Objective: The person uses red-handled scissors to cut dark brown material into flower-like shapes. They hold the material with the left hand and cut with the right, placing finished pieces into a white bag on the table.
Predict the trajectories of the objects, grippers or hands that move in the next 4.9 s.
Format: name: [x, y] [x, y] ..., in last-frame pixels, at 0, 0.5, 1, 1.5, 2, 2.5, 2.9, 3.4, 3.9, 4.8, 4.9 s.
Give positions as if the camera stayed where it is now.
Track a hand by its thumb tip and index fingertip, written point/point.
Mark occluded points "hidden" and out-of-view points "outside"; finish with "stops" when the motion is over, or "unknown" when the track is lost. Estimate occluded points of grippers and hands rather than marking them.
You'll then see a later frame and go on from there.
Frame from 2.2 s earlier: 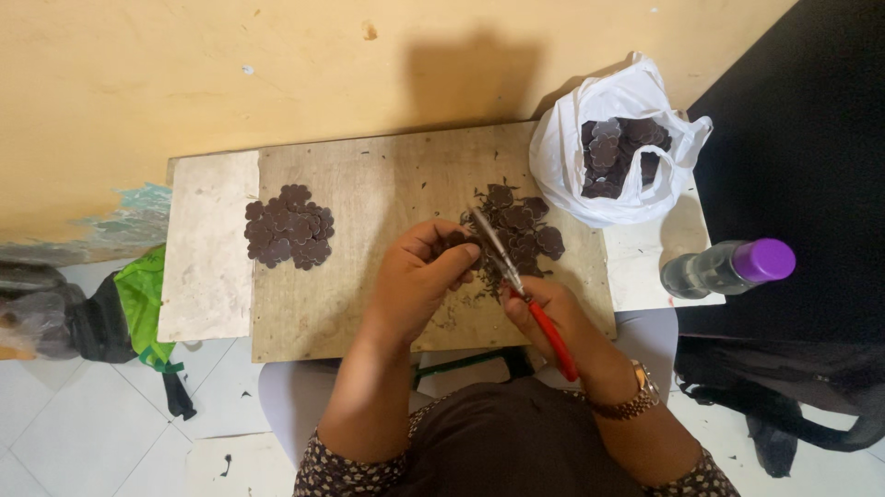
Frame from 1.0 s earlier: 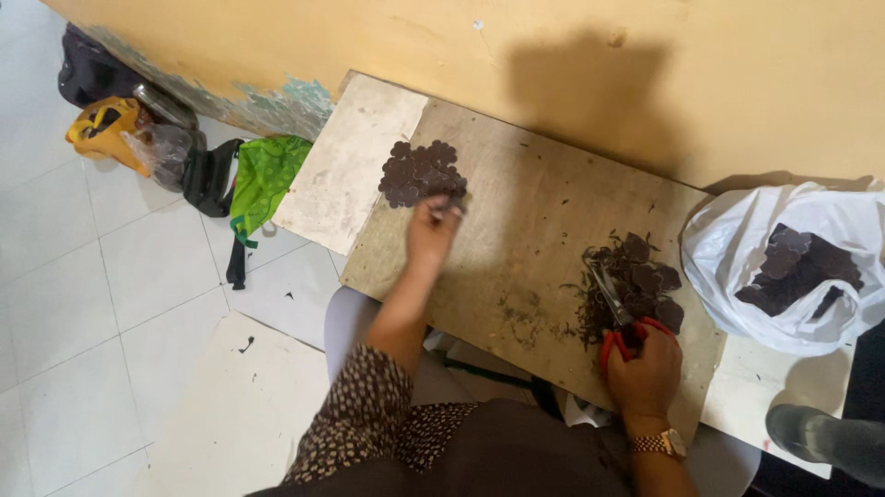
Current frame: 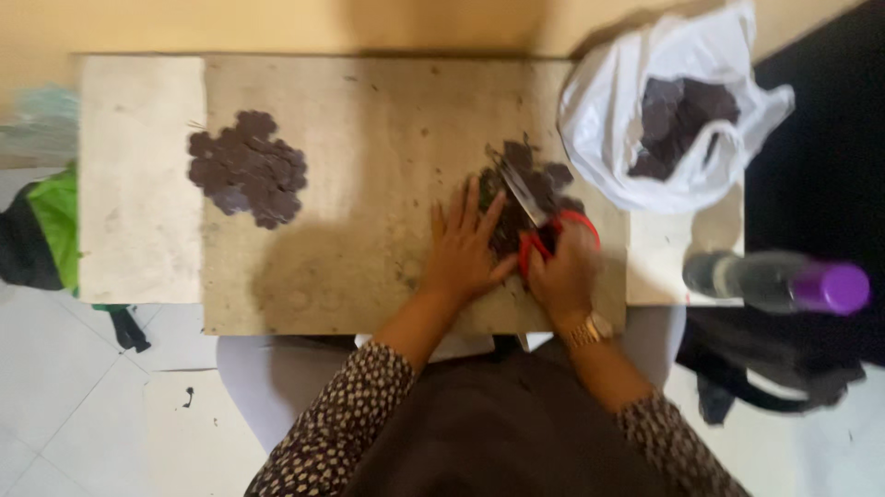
red-handled scissors: [541, 224] [495, 214] [475, 219] [611, 202] [568, 215] [573, 201] [568, 196] [565, 193] [616, 133] [697, 194] [692, 195]
brown piece with flower outline: hidden hidden hidden hidden hidden hidden [517, 180] [518, 176] [559, 156] [567, 182] [572, 193]
pile of brown scraps: [512, 210] [526, 188] [531, 171] [532, 200] [534, 194] [527, 198] stops
left hand: [518, 257]/[499, 189] [497, 235]/[510, 180] [516, 215]/[514, 169] [524, 218]/[503, 161] [544, 206]/[541, 175] [534, 198]/[535, 180] [505, 165]/[499, 139] [523, 180]/[524, 148] [530, 154]/[537, 141] [559, 193]/[555, 176] [565, 199]/[563, 186]
right hand: [527, 233]/[553, 216] [503, 213]/[511, 188] [493, 229]/[493, 188] [583, 205]/[588, 202] [558, 211]/[575, 196] [558, 208]/[581, 192] [554, 202]/[575, 185] [550, 193]/[573, 174] [595, 134]/[579, 147] [627, 190]/[647, 188] [618, 196]/[641, 188]

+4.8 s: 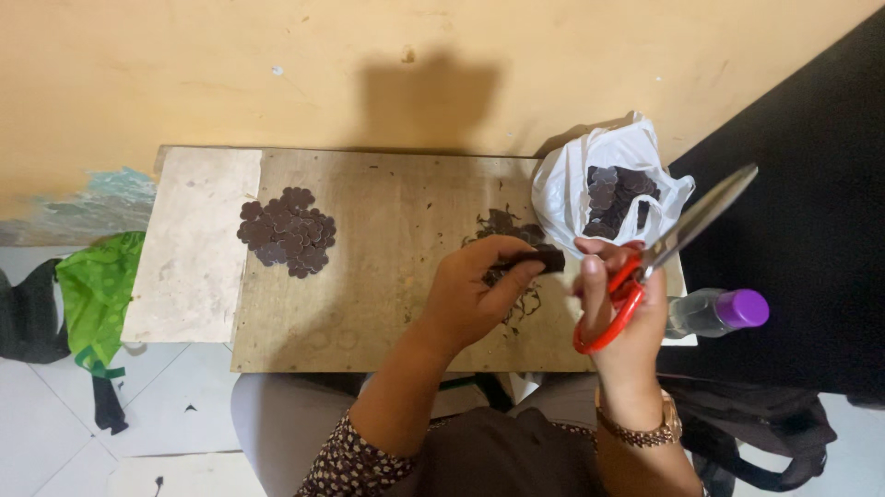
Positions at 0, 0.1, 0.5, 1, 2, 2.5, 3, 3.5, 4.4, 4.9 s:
red-handled scissors: [643, 266] [639, 268] [644, 262] [572, 280] [576, 292] [576, 293] [572, 297] [569, 300] [556, 304] [545, 305]
brown piece with flower outline: [541, 260] [545, 268] [552, 261] [559, 193] [570, 219] [566, 217] [560, 221] [557, 227] [546, 241] [523, 247]
left hand: [534, 268]/[530, 255] [540, 273]/[537, 263] [544, 273]/[546, 258] [551, 200]/[553, 196] [564, 237]/[556, 238] [559, 239]/[552, 243] [555, 238]/[548, 236] [552, 244]/[543, 245] [541, 249]/[536, 244] [522, 256]/[524, 243]
right hand: [589, 266]/[604, 264] [583, 271]/[599, 264] [575, 268]/[599, 264] [534, 295]/[538, 276] [586, 317]/[534, 289] [586, 318]/[537, 304] [584, 323]/[542, 316] [576, 324]/[536, 315] [571, 333]/[519, 302] [544, 333]/[517, 296]

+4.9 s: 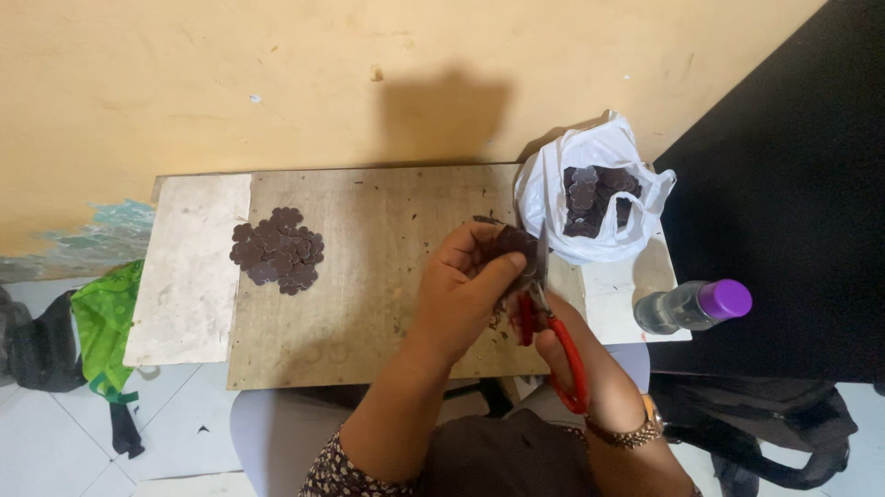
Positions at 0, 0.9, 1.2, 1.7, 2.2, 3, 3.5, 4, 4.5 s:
brown piece with flower outline: [514, 251] [502, 257] [499, 262] [501, 261] [513, 271] [532, 277] [523, 274] [507, 276] [494, 277]
left hand: [514, 260]/[515, 247] [510, 264]/[501, 254] [504, 275]/[496, 257] [504, 267]/[495, 259] [520, 274]/[518, 267] [530, 275]/[520, 274] [517, 264]/[517, 263] [508, 267]/[506, 264] [500, 265]/[501, 263]
right hand: [539, 334]/[515, 300] [531, 334]/[514, 319] [528, 353]/[508, 325] [538, 345]/[506, 312] [555, 349]/[511, 298] [532, 339]/[517, 329] [541, 337]/[512, 326] [534, 340]/[510, 321] [527, 338]/[518, 333]

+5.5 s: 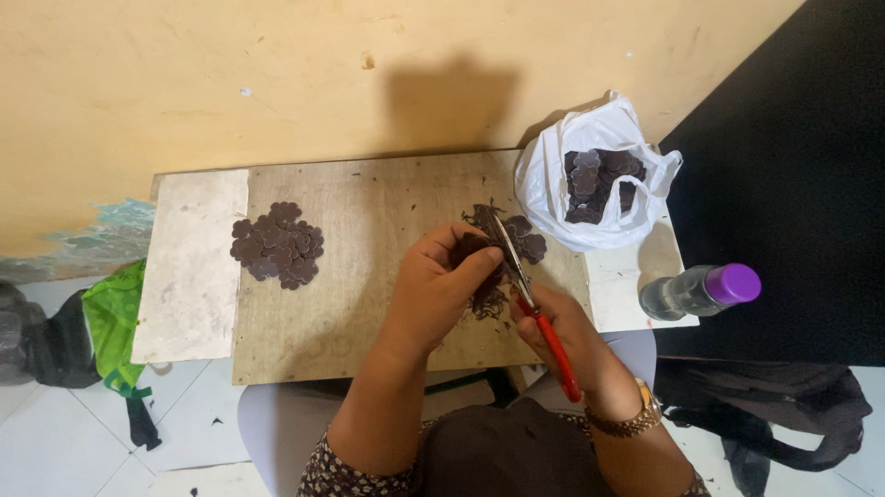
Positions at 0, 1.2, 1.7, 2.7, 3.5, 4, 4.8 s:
brown piece with flower outline: [477, 258] [472, 243] [481, 239] [476, 240] [478, 239] [475, 237] [470, 242]
left hand: [493, 251]/[490, 251] [490, 247]/[474, 222] [496, 239]/[505, 233] [490, 246]/[496, 242] [491, 247]/[500, 243] [485, 245]/[494, 240] [478, 252]/[482, 257]
right hand: [527, 322]/[527, 329] [518, 309]/[514, 322] [517, 305]/[508, 313] [512, 317]/[502, 311] [518, 313]/[504, 313] [518, 311]/[513, 321] [513, 321]/[506, 325]

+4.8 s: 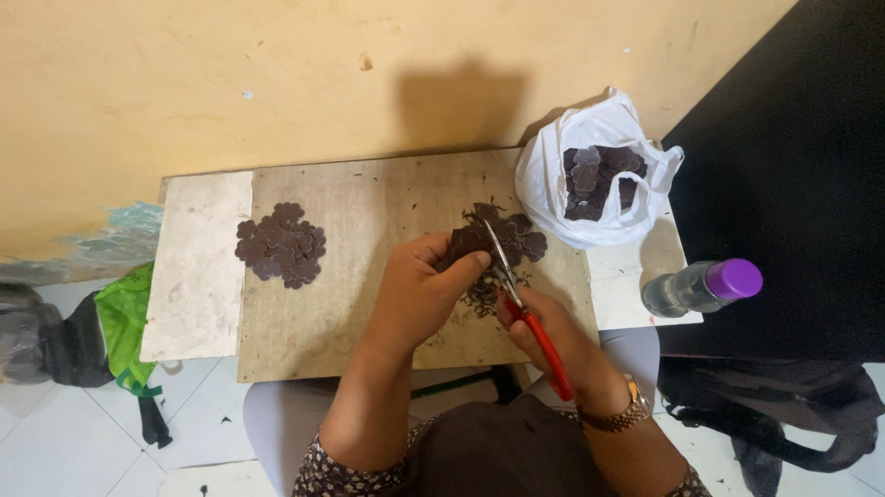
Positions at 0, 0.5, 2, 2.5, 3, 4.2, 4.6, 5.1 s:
brown piece with flower outline: [472, 246] [469, 251] [481, 259] [472, 257] [475, 257] [474, 261] [477, 262] [493, 266]
left hand: [479, 256]/[484, 261] [479, 262]/[479, 267] [486, 267]/[494, 265] [485, 264]/[483, 252] [481, 268]/[474, 253] [483, 270]/[477, 259] [483, 270]/[481, 258] [501, 269]/[504, 266]
right hand: [515, 325]/[509, 328] [516, 338]/[512, 333] [524, 339]/[507, 333] [527, 338]/[513, 333] [523, 343]/[510, 334] [535, 351]/[507, 337] [524, 350]/[505, 326] [542, 342]/[509, 334]

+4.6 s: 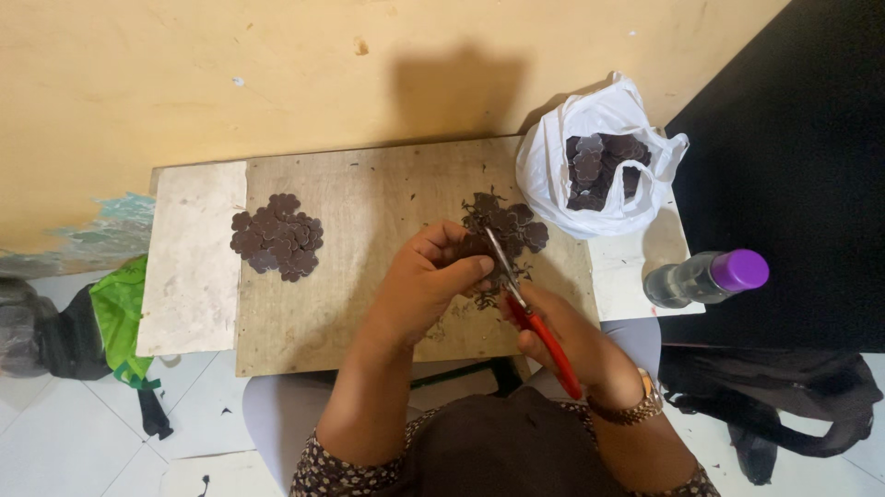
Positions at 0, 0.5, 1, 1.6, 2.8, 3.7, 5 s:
red-handled scissors: [521, 305] [527, 299] [532, 298] [530, 298] [527, 300] [523, 297] [545, 200]
brown piece with flower outline: [476, 254] [492, 258] [501, 266] [499, 270] [482, 265] [479, 259] [495, 133]
left hand: [482, 262]/[480, 250] [500, 261]/[503, 258] [505, 257]/[504, 252] [501, 258]/[504, 253] [487, 258]/[491, 255] [491, 255]/[496, 251] [516, 138]/[507, 121]
right hand: [524, 343]/[505, 319] [542, 335]/[508, 326] [533, 328]/[510, 311] [531, 328]/[512, 319] [526, 322]/[522, 327] [520, 321]/[514, 324] [538, 210]/[522, 223]

